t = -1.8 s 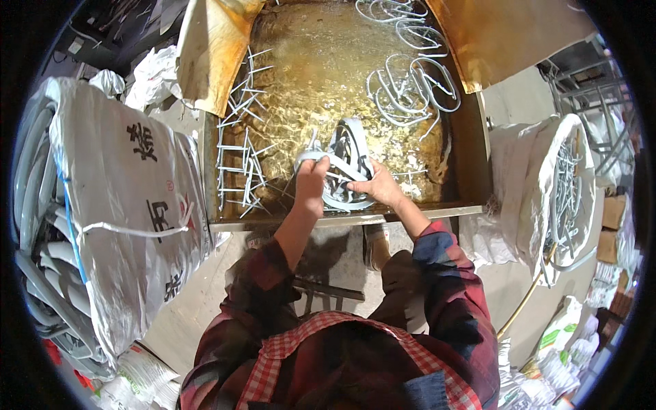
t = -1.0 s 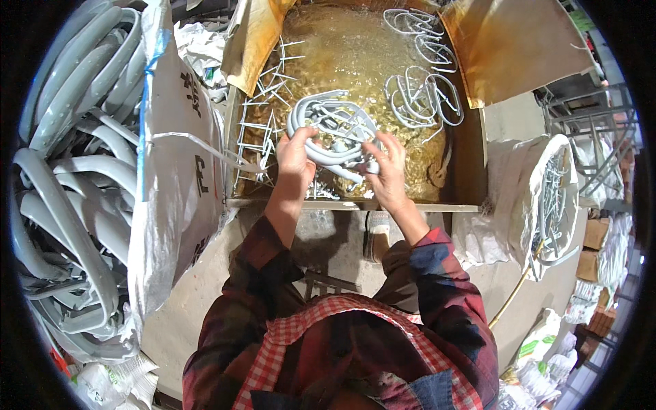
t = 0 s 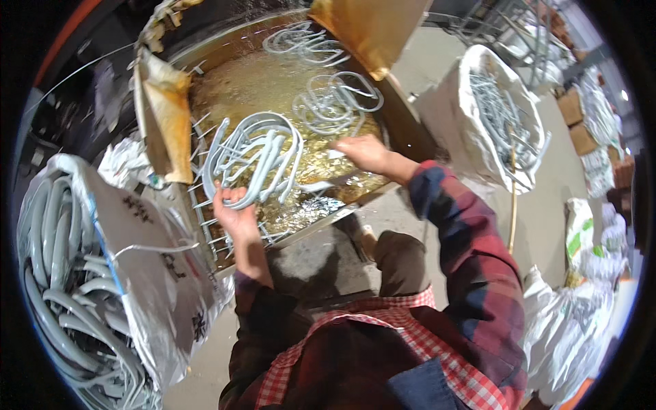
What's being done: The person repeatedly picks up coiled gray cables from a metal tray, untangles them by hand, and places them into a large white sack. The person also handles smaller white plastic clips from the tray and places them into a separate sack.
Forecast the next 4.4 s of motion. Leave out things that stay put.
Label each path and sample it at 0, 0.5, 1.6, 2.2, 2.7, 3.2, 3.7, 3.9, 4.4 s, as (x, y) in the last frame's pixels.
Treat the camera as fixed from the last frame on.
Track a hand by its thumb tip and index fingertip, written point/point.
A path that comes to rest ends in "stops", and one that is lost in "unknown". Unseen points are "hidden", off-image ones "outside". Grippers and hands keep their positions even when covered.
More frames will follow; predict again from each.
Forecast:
bunch of curved gray plastic handles: (251, 160) (265, 160) (235, 182) (294, 161) (317, 180) (328, 180) (322, 188) (323, 190) (323, 177)
curved gray plastic handle: (326, 179) (458, 116) (403, 115) hidden hidden hidden hidden hidden hidden
branched gray plastic sprue: (254, 156) (268, 158) hidden hidden (320, 157) (328, 158) (326, 167) (323, 165) hidden
left hand: (219, 184)/(221, 182) (215, 188)/(216, 173) (224, 185)/(223, 181) (317, 205)/(314, 201) (328, 208)/(333, 199) (331, 210)/(338, 198) (331, 216)/(337, 204) (330, 214)/(332, 203) (340, 229)/(342, 220)
right hand: (350, 150)/(338, 145) (492, 113)/(487, 117) (406, 126)/(423, 118) (351, 155)/(316, 158) (385, 163)/(335, 163) (389, 160)/(350, 163) (397, 167)/(361, 180) (393, 161)/(358, 185) (323, 153)/(332, 102)

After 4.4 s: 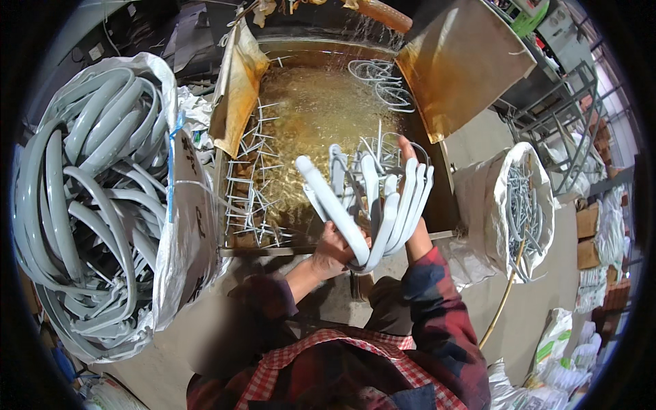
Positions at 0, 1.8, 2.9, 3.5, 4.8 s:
bunch of curved gray plastic handles: (369, 205) (337, 199) (339, 208) (336, 197) (356, 191)
branched gray plastic sprue: hidden (375, 179) (391, 205) (387, 187) hidden
left hand: (361, 255)/(368, 247) (307, 205)/(318, 190) (308, 205)/(323, 192) (314, 205)/(316, 201) (359, 235)/(353, 229)
right hand: (378, 185)/(404, 147) (370, 188)/(372, 185) (398, 196)/(384, 183) (397, 187)/(419, 177) (501, 195)/(512, 179)

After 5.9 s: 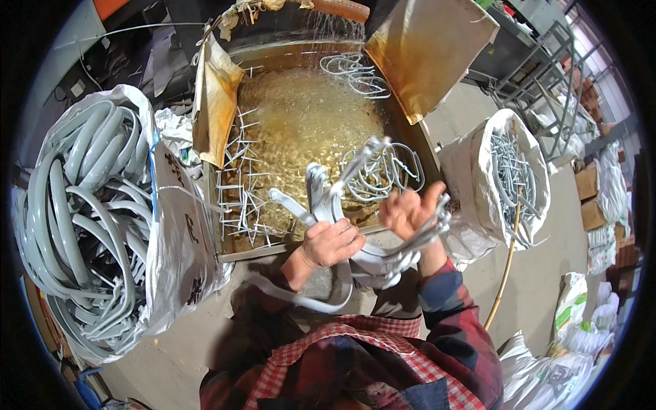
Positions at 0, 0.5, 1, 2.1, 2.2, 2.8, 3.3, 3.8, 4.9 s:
bunch of curved gray plastic handles: (346, 231) (345, 237) (340, 239) (321, 217) (318, 216) (320, 225) (335, 232) (357, 259) hidden
curved gray plastic handle: (374, 210) (366, 220) (366, 226) (430, 179) (473, 168) (516, 178) (500, 187) stops
left hand: (353, 241)/(359, 238) (355, 248)/(361, 247) (354, 245)/(360, 244) (344, 227)/(350, 226) (341, 226)/(347, 224) (346, 227)/(351, 226) (353, 233)/(355, 234) (357, 295)/(360, 283) unknown
right hand: (440, 184)/(401, 206) (364, 186)/(345, 171) (352, 194)/(348, 180) (475, 156)/(481, 150) (521, 155)/(526, 149) (524, 162)/(537, 148) (333, 209)/(311, 164) (379, 265)/(354, 253) (76, 187)/(66, 121)

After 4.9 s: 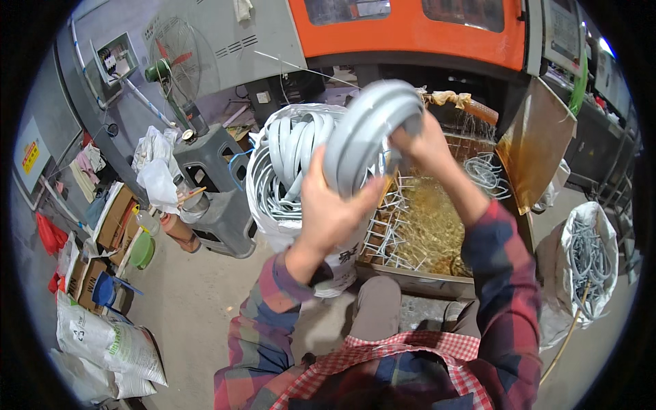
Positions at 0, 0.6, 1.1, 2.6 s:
bunch of curved gray plastic handles: (371, 133) (329, 122) (331, 153) hidden
left hand: (382, 183)/(349, 150) (342, 150)/(309, 118) (319, 151)/(299, 123) (461, 254)/(455, 239)
right hand: (388, 131)/(389, 110) (337, 118)/(336, 109) (316, 107)/(302, 105) (480, 243)/(483, 242)

